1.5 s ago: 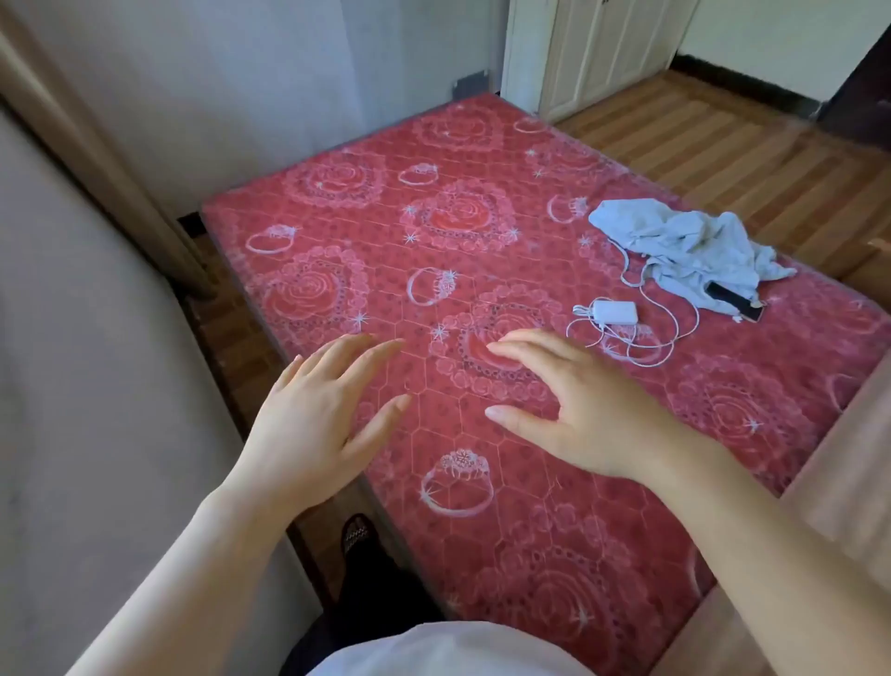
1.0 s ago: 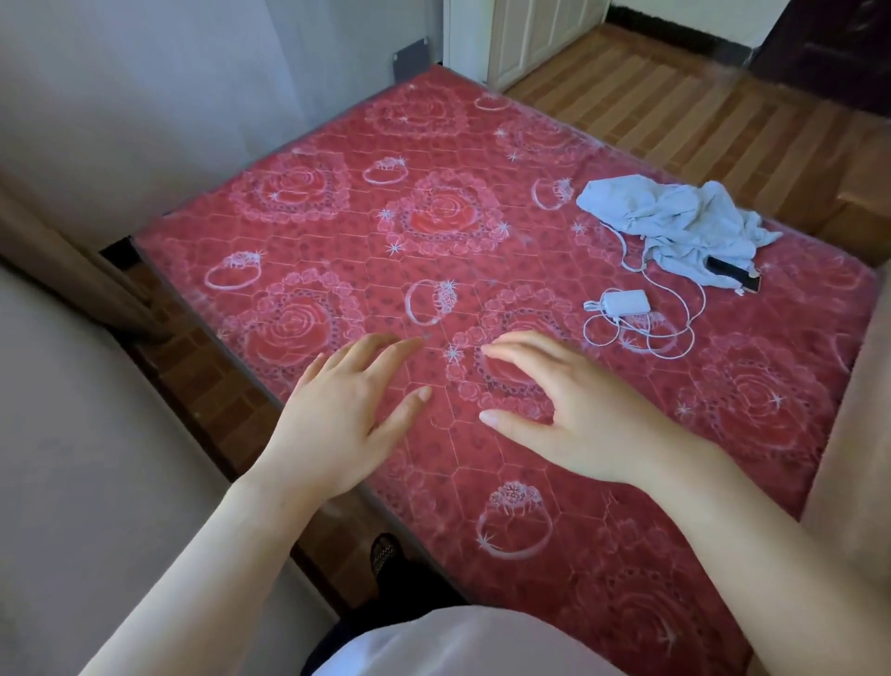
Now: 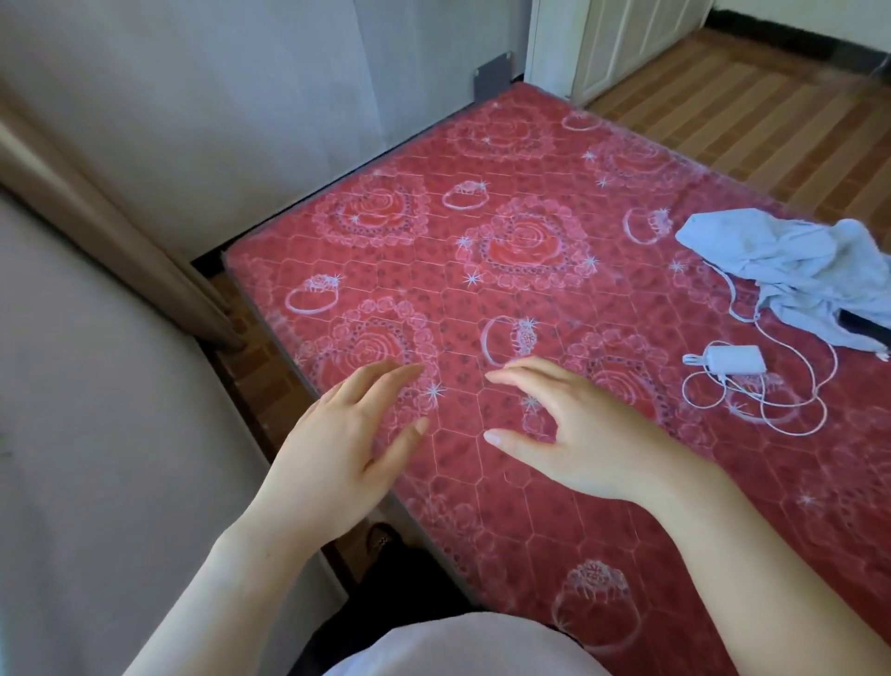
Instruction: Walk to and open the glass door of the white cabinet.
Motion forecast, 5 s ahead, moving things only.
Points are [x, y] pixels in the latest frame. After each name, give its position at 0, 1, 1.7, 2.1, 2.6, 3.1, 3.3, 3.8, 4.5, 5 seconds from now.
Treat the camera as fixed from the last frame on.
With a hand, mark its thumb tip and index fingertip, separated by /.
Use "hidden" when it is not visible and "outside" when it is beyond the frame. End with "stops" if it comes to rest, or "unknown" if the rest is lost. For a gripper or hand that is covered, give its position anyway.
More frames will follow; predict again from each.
left hand: [429, 417]/[425, 362] [238, 187]/[254, 168] [205, 110]/[229, 107] [163, 79]/[191, 82] [141, 38]/[170, 42] [110, 1]/[141, 9] [98, 0]/[126, 6] outside outside outside
right hand: [483, 431]/[475, 367] [264, 198]/[283, 177] [209, 113]/[236, 107] [171, 80]/[195, 75] [148, 44]/[176, 39] [114, 15]/[141, 10] [101, 8]/[127, 3] [114, 6]/[140, 3] outside outside

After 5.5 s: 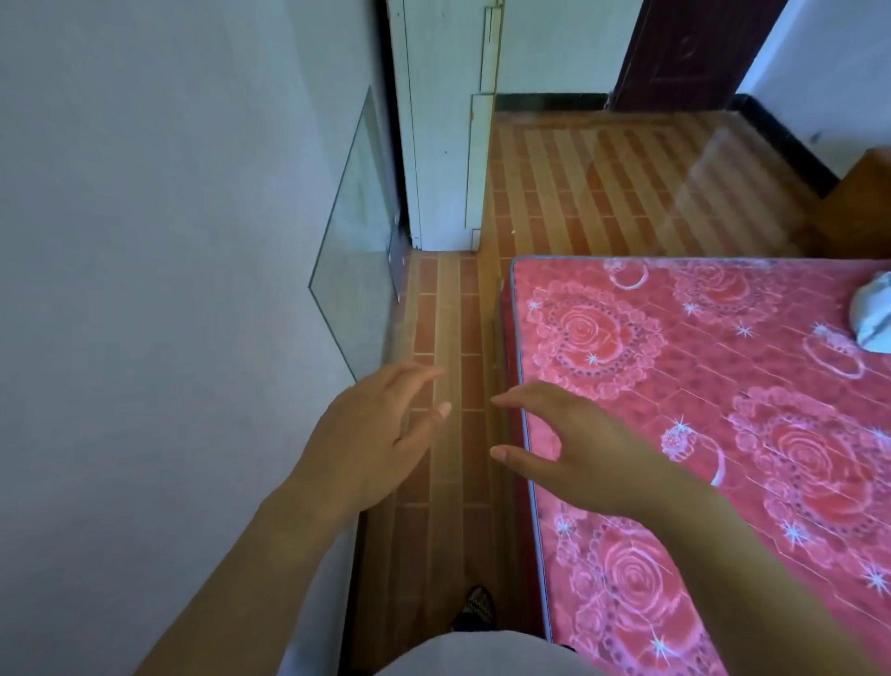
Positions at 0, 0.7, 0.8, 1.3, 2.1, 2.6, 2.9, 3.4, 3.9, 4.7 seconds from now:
left hand: [455, 403]/[450, 362] [441, 141]/[442, 146] [446, 120]/[449, 125] [467, 54]/[471, 63] outside/[517, 3] outside outside outside outside outside
right hand: [492, 450]/[486, 399] [464, 163]/[463, 146] [465, 143]/[466, 128] [482, 70]/[484, 60] [514, 7]/[522, 1] outside outside outside outside outside

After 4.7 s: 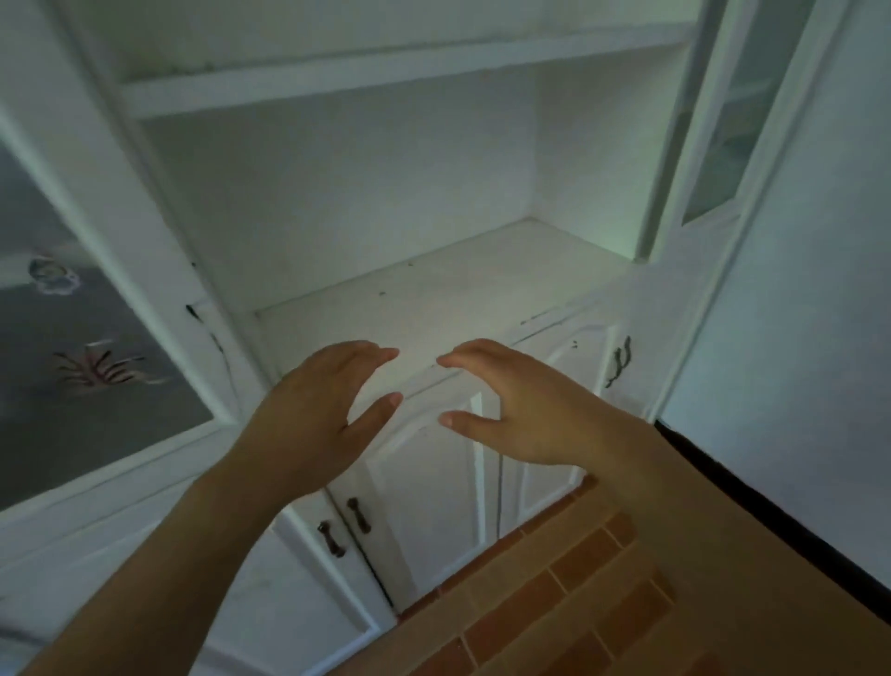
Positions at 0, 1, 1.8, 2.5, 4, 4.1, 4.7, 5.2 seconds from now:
left hand: [399, 394]/[399, 348] [5, 87]/outside outside outside outside outside unknown
right hand: [435, 412]/[431, 353] [102, 115]/[89, 1] outside outside outside outside outside outside

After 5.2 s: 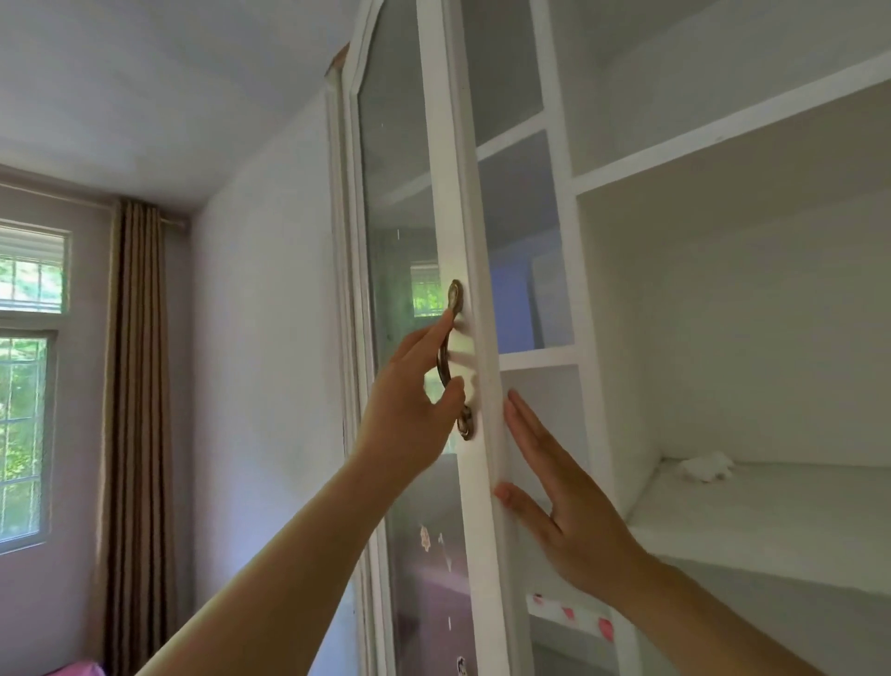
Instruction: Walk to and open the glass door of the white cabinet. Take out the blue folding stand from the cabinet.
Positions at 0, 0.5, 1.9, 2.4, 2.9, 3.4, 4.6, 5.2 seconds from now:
white-framed glass cabinet door: [418, 321] [373, 323] [327, 342] [313, 352] [316, 349] [319, 290] stops
left hand: [454, 382]/[460, 306] [335, 390]/[330, 306] [145, 411]/[128, 337] [96, 414]/[89, 351] [83, 425]/[68, 362] [35, 431]/[31, 373] [287, 442]/[335, 415] [443, 328]/[453, 312]
right hand: [493, 485]/[504, 400] [347, 532]/[368, 429] [18, 560]/[86, 454] outside/[32, 454] [5, 524]/[16, 454] outside [316, 507]/[357, 446] [457, 338]/[466, 311]

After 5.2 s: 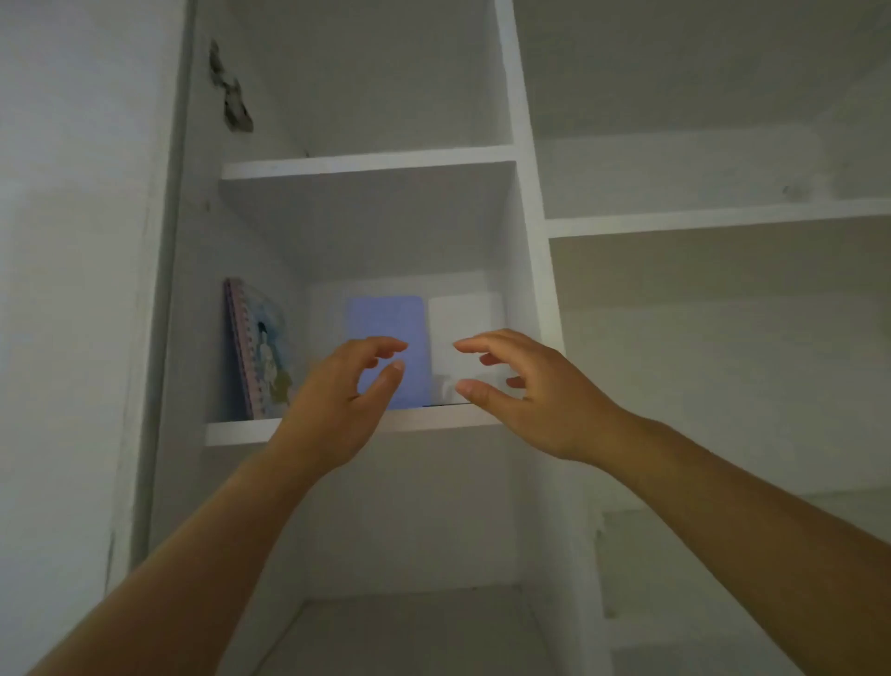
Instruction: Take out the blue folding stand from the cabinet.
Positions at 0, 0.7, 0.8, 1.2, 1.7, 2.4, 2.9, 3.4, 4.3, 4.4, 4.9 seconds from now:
blue L-shaped folding stand: [390, 355] [390, 355] [390, 355] [390, 355] [383, 369] [370, 366] [368, 361] [367, 349] outside hidden hidden
left hand: [396, 360]/[408, 340] [365, 287]/[365, 274] [365, 292]/[360, 275] [361, 311]/[343, 285] [363, 318]/[345, 290] [351, 317]/[330, 280] [348, 327]/[325, 280] [343, 308]/[317, 257] outside unknown
right hand: [456, 376]/[449, 340] [398, 279]/[403, 258] [396, 286]/[402, 264] [379, 312]/[382, 280] [377, 318]/[384, 286] [363, 322]/[361, 276] [366, 350]/[375, 266] [367, 330]/[380, 232] outside unknown

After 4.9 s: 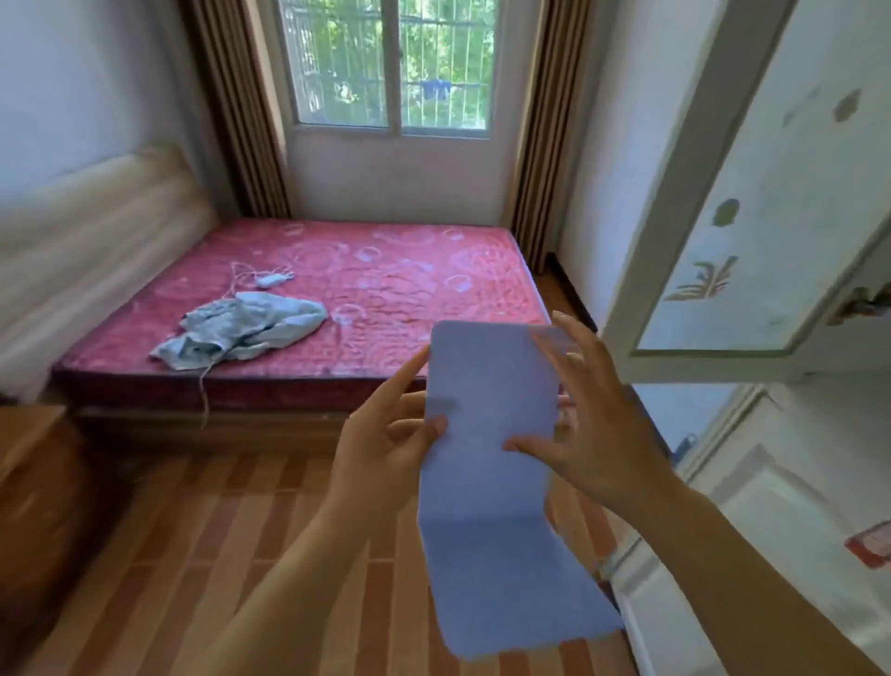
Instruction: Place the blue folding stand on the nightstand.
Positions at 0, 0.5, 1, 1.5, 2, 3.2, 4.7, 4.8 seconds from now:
blue L-shaped folding stand: [490, 485] outside outside outside outside outside outside outside
left hand: [440, 421]/[433, 349] outside outside outside outside outside outside outside
right hand: [499, 441]/[530, 322] outside/[17, 505] outside outside outside outside outside outside

